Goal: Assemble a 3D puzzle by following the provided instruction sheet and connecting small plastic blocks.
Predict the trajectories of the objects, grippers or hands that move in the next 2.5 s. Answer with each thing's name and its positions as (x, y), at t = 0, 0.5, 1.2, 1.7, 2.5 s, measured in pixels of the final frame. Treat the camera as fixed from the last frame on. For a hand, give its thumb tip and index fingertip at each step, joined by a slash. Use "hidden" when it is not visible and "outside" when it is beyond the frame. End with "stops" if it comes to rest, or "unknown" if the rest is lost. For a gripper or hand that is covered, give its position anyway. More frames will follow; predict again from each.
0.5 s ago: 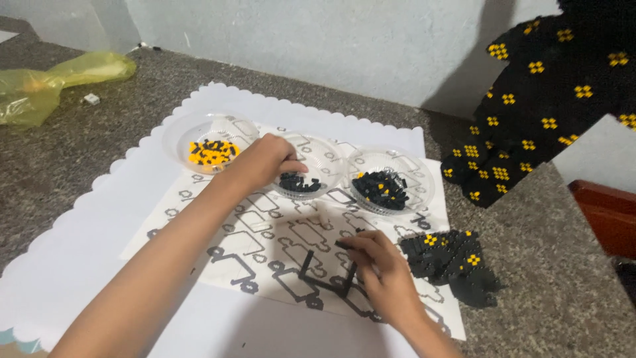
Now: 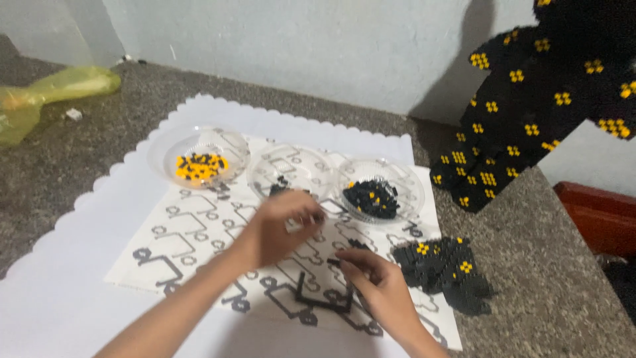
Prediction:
short black block strip: (335, 262) (337, 255) (344, 250) (346, 252) (332, 261)
left hand: (320, 222)/(320, 226) (343, 260)/(343, 250) (340, 250)/(347, 244) (340, 251)/(343, 248) (291, 191)/(292, 158)

